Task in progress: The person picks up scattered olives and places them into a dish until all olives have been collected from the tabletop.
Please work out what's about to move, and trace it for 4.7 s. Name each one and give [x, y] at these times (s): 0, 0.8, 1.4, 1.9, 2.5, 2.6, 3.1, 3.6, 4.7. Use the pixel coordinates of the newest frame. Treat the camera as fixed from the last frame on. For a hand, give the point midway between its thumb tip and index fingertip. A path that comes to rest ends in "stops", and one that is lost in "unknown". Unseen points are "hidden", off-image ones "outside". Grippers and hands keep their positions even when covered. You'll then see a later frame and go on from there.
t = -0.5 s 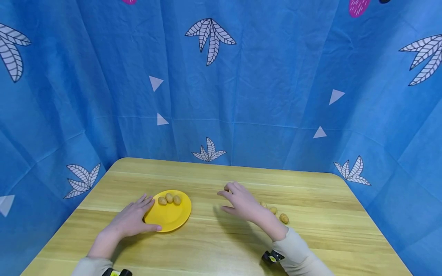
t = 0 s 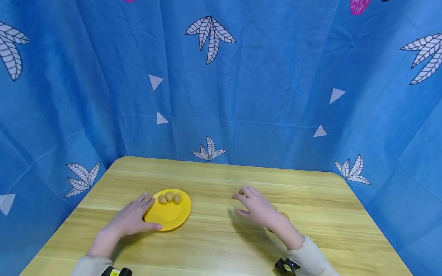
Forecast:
tan olive: [265, 219] [265, 219] [265, 219] [265, 219] [265, 217] [265, 217] [261, 216] [254, 213] [227, 209]
right hand: [235, 203] [257, 212] [266, 218] [267, 219] [266, 217] [266, 216] [263, 214] [255, 211] [230, 209]

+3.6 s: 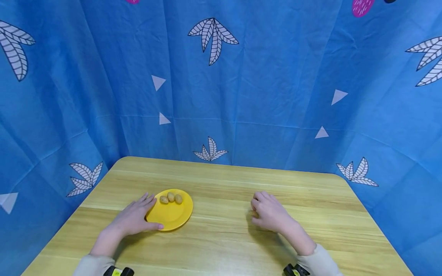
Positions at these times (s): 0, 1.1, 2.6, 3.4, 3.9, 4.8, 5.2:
tan olive: [255, 215] [228, 211] [191, 208] [176, 207] [173, 208] [171, 205] [171, 205]
right hand: [257, 213] [231, 211] [195, 208] [179, 207] [176, 207] [174, 205] [174, 203]

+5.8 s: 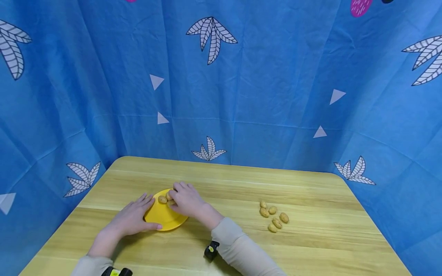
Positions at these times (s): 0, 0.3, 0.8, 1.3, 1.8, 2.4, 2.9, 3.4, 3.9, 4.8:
right hand: [173, 201] [176, 203] [186, 201] [202, 197] [220, 198] [240, 203] [255, 207] [266, 213] [274, 225] [275, 230]

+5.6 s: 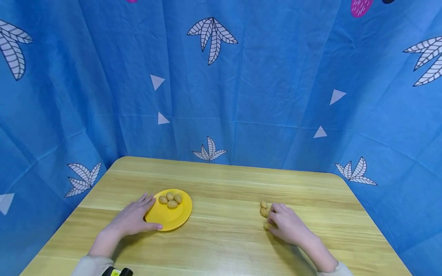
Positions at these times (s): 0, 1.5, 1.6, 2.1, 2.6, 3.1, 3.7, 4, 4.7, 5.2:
tan olive: [267, 226] [235, 217] [232, 217] [223, 215] [211, 212] [200, 210] [187, 208] [183, 209] [181, 208] [181, 206]
right hand: [270, 226] [239, 217] [237, 217] [227, 215] [215, 212] [203, 209] [189, 209] [187, 208] stops

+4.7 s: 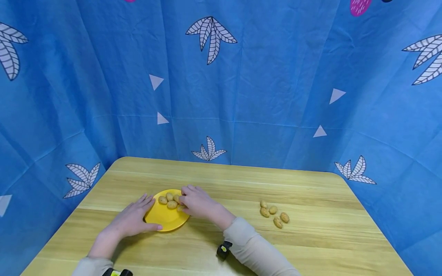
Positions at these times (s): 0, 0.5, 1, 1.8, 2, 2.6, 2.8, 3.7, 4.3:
right hand: [185, 208] [185, 206] [186, 205] [199, 200] [205, 198] [225, 197] [232, 197] [258, 203] [267, 210]

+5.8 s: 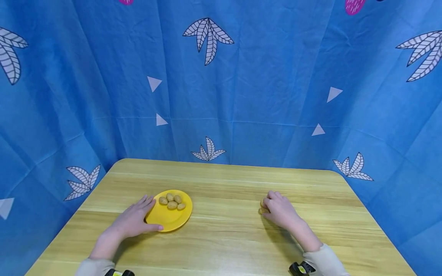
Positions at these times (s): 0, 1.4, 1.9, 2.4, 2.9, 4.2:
tan olive: [264, 211] [238, 205] [228, 203] [213, 205] [202, 205] [174, 208]
right hand: [265, 212] [241, 205] [231, 203] [217, 204] [205, 206] [178, 209]

